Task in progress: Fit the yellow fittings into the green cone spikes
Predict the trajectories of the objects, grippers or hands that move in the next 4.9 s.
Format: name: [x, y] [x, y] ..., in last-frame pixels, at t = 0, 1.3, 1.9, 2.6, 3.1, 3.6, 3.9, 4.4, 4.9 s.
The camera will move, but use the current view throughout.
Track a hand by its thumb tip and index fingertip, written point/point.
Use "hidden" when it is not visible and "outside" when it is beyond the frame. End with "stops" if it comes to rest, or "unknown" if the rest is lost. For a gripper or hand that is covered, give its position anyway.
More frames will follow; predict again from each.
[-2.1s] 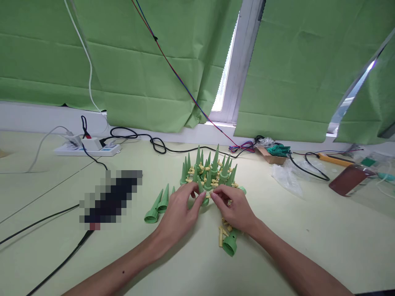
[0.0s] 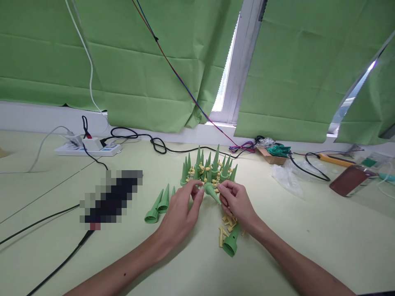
green cone spike: [211, 192] [210, 196] [213, 191] [210, 195] [209, 192] [208, 199] [212, 201] [211, 201] [214, 195]
left hand: [203, 191]/[205, 190] [207, 204]/[212, 194] [208, 196]/[201, 201] [212, 197]/[203, 212] [214, 202]/[205, 207] [209, 202]/[211, 202] [208, 203]/[215, 199] [204, 201]/[214, 195] [202, 191]/[202, 189]

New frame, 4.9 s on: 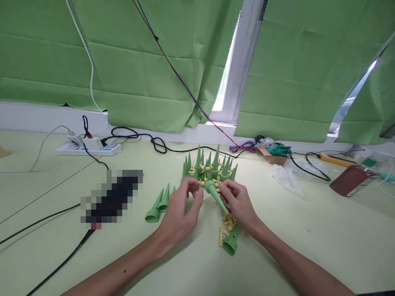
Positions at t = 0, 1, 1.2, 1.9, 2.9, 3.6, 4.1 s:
green cone spike: [214, 194] [210, 204] [209, 201] [213, 200] [210, 195] stops
left hand: [203, 190]/[202, 189] [213, 199]/[208, 193] [211, 201]/[209, 195] [207, 207]/[216, 206] [210, 193]/[201, 212] [212, 200]/[206, 209] [210, 202]/[209, 206]
right hand: [218, 182]/[224, 197] [215, 189]/[222, 201] [214, 189]/[222, 202] [213, 191]/[225, 204] [217, 189]/[220, 200] [215, 189]/[222, 202] [214, 191]/[223, 204]

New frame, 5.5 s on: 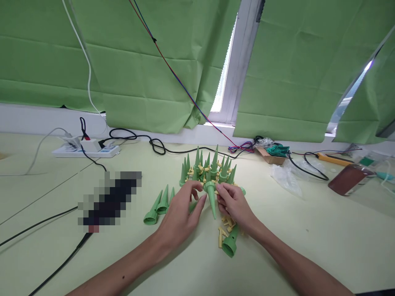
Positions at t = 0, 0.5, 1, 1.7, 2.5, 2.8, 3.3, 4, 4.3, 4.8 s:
green cone spike: [211, 196] [214, 206] [212, 203] [214, 205] [209, 196] [209, 196] [206, 196] stops
yellow valve fitting: [216, 193] [216, 195] hidden hidden [214, 197] [212, 198] [209, 198] [209, 207] stops
left hand: [204, 196]/[203, 191] [213, 199]/[202, 211] [213, 203]/[204, 208] [202, 205]/[212, 200] [212, 197]/[203, 209] [212, 199]/[206, 207] [209, 195]/[208, 203] [208, 192]/[201, 209] [208, 192]/[203, 209] [209, 193]/[205, 212]
right hand: [215, 183]/[224, 199] [217, 187]/[222, 201] [215, 188]/[224, 204] [214, 189]/[226, 205] [215, 190]/[221, 205] [215, 190]/[225, 205] [210, 196]/[221, 208] [207, 209]/[219, 216] [207, 209]/[218, 217] [207, 209]/[214, 218]

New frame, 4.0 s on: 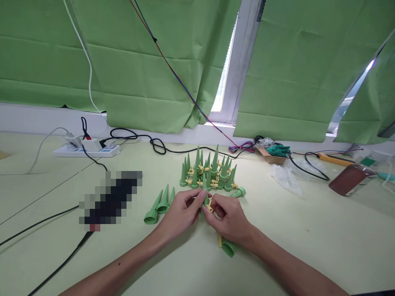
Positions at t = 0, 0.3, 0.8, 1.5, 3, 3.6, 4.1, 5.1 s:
green cone spike: [205, 196] [205, 196] [206, 197] [205, 196] [196, 198] [197, 197] [196, 195] hidden
yellow valve fitting: [209, 207] [209, 207] [208, 209] [208, 210] [204, 201] [204, 200] [203, 199] hidden
left hand: [208, 192]/[201, 209] [208, 191]/[203, 209] [209, 193]/[205, 212] [211, 193]/[203, 212] [201, 195]/[197, 203] [199, 193]/[193, 204] [199, 193]/[194, 200] [206, 201]/[207, 210]
right hand: [207, 209]/[219, 215] [207, 208]/[218, 216] [207, 209]/[214, 217] [208, 210]/[213, 217] [221, 192]/[221, 197] [221, 199]/[220, 198] [221, 201]/[220, 201] [211, 196]/[219, 201]

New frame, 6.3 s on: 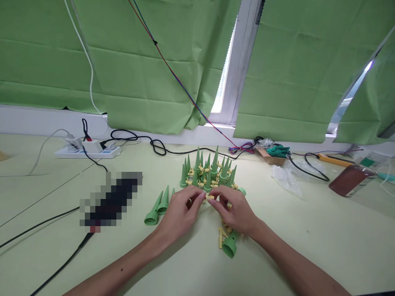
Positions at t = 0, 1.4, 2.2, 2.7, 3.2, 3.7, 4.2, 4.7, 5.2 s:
yellow valve fitting: [204, 201] [203, 200] [209, 195] stops
small yellow screw cap: [210, 197] [213, 195] [216, 191] [216, 190] [216, 190] [216, 190] [215, 191] stops
left hand: [204, 194]/[206, 203] [200, 203]/[200, 203] [202, 200]/[210, 195] [204, 199]/[210, 196] stops
right hand: [212, 200]/[209, 199] [213, 198]/[212, 197] [216, 191]/[215, 192] [217, 190]/[214, 192] [218, 190]/[214, 192] [219, 191]/[216, 194] [219, 190]/[216, 193] [218, 191]/[215, 195] [215, 195]/[211, 195]

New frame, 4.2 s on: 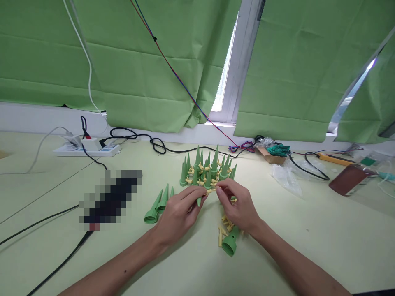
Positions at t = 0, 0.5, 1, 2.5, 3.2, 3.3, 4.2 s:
right hand: [219, 189]/[216, 192] [218, 189]/[215, 194] [215, 194]/[211, 193] [215, 193]/[209, 197] [215, 190]/[217, 203] [215, 191]/[212, 195] [215, 191]/[215, 202]

